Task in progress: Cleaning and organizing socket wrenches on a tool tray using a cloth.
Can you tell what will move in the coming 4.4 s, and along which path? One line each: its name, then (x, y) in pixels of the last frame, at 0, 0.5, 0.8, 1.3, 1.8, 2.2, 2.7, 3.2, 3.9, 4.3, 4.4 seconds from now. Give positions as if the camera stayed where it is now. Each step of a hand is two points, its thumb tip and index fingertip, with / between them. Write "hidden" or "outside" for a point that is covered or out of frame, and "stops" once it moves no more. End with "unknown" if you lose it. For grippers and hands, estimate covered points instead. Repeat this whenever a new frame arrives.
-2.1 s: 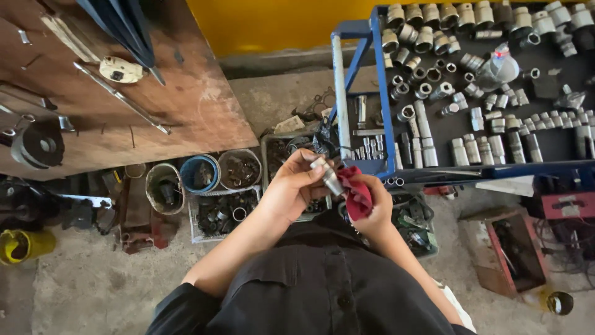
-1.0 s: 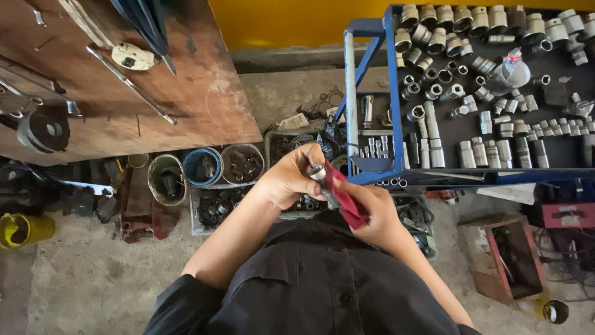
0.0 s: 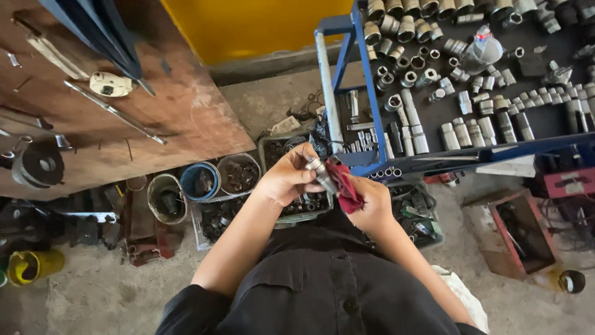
red cloth: (345, 188) (351, 165) (345, 160) (323, 174) (388, 165) (434, 174) (529, 131) (524, 129) (508, 139) (518, 126) (518, 127)
deep chrome socket: (322, 176) (322, 154) (312, 152) (310, 157) (363, 167) (415, 172) (511, 126) (500, 125) (496, 129) stops
left hand: (314, 172)/(311, 159) (308, 149)/(304, 142) (298, 155)/(297, 147) (304, 166)/(310, 167) (352, 170)/(360, 173) (406, 175)/(406, 175) (419, 151)/(428, 139) (406, 147)/(413, 139) stops
right hand: (339, 192)/(339, 178) (335, 166)/(338, 152) (330, 164)/(336, 154) (321, 183)/(322, 156) (375, 170)/(382, 147) (419, 178)/(424, 162) (513, 131)/(535, 124) (509, 134)/(528, 126) (499, 143)/(514, 142) (504, 135)/(517, 128) (503, 139)/(512, 131)

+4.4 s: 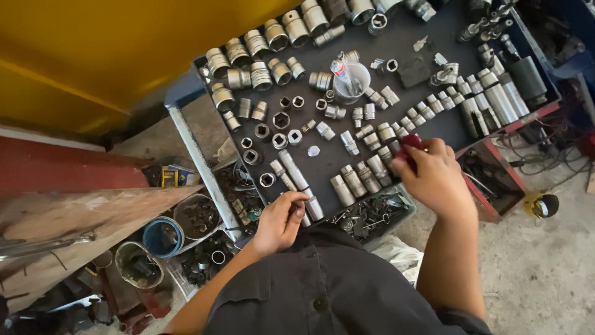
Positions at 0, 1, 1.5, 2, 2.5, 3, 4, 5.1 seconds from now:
red cloth: (411, 144) (406, 166) (365, 204) (281, 242) (230, 266) (165, 310) (141, 312) (236, 235)
deep dark steel socket: hidden hidden (356, 177) (264, 218) (207, 277) (152, 328) (128, 322) (207, 253)
left hand: (301, 208)/(305, 197) (304, 213)/(307, 202) (299, 215)/(299, 199) (257, 232)/(260, 213) (203, 283)/(205, 266) (152, 322)/(160, 315) (141, 319)/(129, 308) (186, 266)/(177, 258)
right hand: (399, 163)/(408, 149) (401, 166)/(421, 158) (369, 193)/(360, 178) (281, 225)/(279, 215) (228, 257)/(216, 235) (174, 309)/(163, 306) (148, 321)/(141, 309) (217, 228)/(228, 237)

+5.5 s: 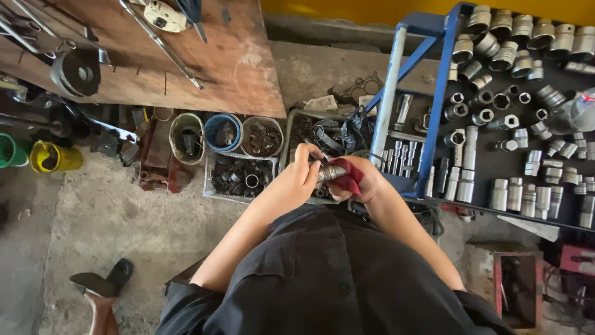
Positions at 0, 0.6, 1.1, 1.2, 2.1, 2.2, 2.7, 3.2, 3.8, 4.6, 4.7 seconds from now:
red cloth: (348, 177) (318, 186) (302, 185) (296, 187) (296, 203) (296, 204) (304, 172) (377, 186) (461, 201) (453, 202) (453, 203)
deep dark steel socket: (332, 172) (313, 162) (297, 172) (290, 177) (284, 195) (288, 195) (280, 180) (363, 193) (447, 195) (447, 208) (445, 205)
left hand: (319, 164)/(315, 155) (301, 159)/(299, 156) (282, 175)/(277, 153) (276, 196)/(265, 152) (279, 217)/(270, 168) (282, 217)/(279, 172) (288, 202)/(261, 148) (371, 198)/(370, 156) (453, 196)/(458, 172) (458, 209)/(463, 178) (463, 206)/(468, 181)
right hand: (334, 162)/(338, 181) (321, 161)/(301, 153) (303, 170)/(291, 164) (302, 170)/(291, 162) (296, 187)/(281, 182) (298, 189)/(282, 183) (318, 188)/(307, 179) (380, 202)/(376, 178) (456, 213)/(464, 196) (445, 220)/(448, 203) (453, 219)/(451, 208)

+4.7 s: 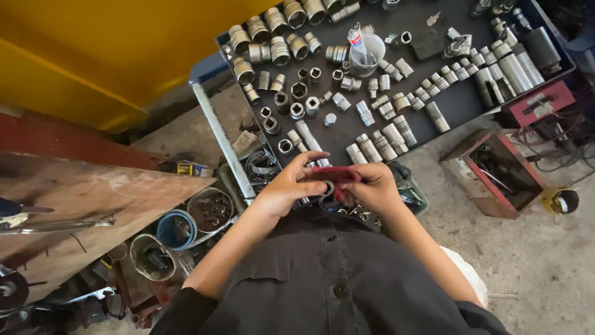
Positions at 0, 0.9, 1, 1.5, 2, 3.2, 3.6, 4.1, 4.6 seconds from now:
red cloth: (336, 178) (381, 164) (389, 164) (415, 170) (439, 182) (440, 177) (434, 178) (455, 166) (389, 165)
deep dark steel socket: (326, 187) (366, 171) (374, 169) (391, 158) hidden hidden (431, 118) stops
deep chrome socket: (437, 117) (437, 117) (437, 117) (437, 117) (437, 117) (437, 117) (451, 129) (447, 139) (365, 177)
left hand: (323, 189)/(327, 156) (368, 174)/(357, 132) (377, 173)/(365, 129) (402, 171)/(388, 128) (448, 134)/(451, 75) (452, 109)/(458, 105) (455, 115)/(455, 115) (445, 147)/(446, 138) (361, 185)/(364, 181)
right hand: (344, 190)/(338, 182) (379, 174)/(375, 164) (387, 174)/(382, 163) (401, 178)/(407, 171) (435, 180)/(434, 174) (438, 175)/(435, 171) (435, 177)/(431, 172) (458, 174)/(457, 161) (378, 177)/(380, 166)

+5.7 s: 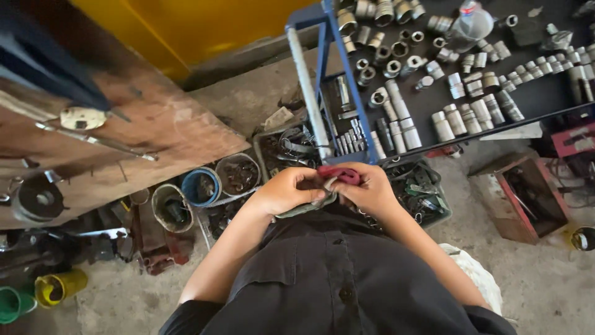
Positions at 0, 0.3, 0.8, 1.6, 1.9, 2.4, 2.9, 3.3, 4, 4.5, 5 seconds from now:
red cloth: (340, 175) (314, 180) (281, 196) (251, 212) (254, 212) (292, 199) (322, 181) (343, 166) (402, 129) (400, 125) (407, 128)
deep chrome socket: (328, 186) (301, 190) (263, 212) (238, 228) (242, 221) (268, 187) (298, 186) (322, 155) (369, 117) (386, 102) (379, 99)
left hand: (324, 196)/(330, 187) (299, 200)/(306, 191) (267, 218)/(272, 212) (243, 235)/(249, 224) (250, 227)/(257, 217) (272, 196)/(277, 183) (295, 197)/(295, 180) (305, 165)/(315, 147) (361, 125)/(364, 116) (380, 117)/(387, 113) (370, 109)/(374, 104)
right hand: (332, 188)/(327, 172) (305, 197)/(300, 176) (276, 204)/(270, 193) (247, 224)/(239, 211) (246, 227)/(243, 207) (294, 203)/(287, 189) (317, 190)/(318, 178) (344, 166)/(334, 163) (417, 129)/(407, 132) (394, 137)/(401, 115) (400, 137)/(404, 120)

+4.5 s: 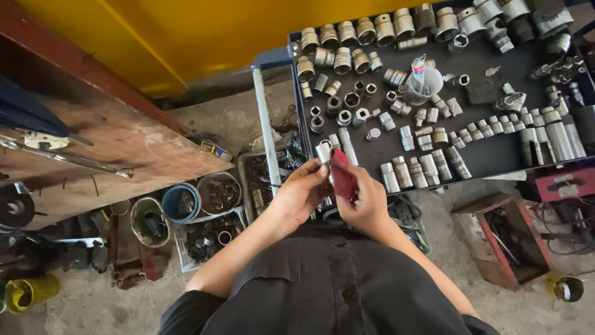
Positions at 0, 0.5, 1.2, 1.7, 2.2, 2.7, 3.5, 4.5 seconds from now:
red cloth: (343, 177) (348, 181) (279, 215) (261, 207) (275, 214) (301, 209) (364, 207) (487, 164)
deep chrome socket: (325, 156) (315, 155) (269, 185) (225, 173) (252, 211) (281, 200) hidden (471, 157)
left hand: (324, 167)/(333, 163) (312, 160)/(318, 154) (272, 198)/(274, 184) (226, 179)/(225, 174) (243, 224)/(249, 204) (257, 206)/(270, 198) (347, 203)/(362, 202) (365, 162)/(377, 149)
right hand: (338, 187)/(344, 168) (340, 190)/(347, 173) (295, 217)/(272, 208) (264, 219)/(253, 197) (271, 220)/(274, 202) (298, 203)/(293, 201) (359, 212)/(354, 205) (468, 171)/(485, 168)

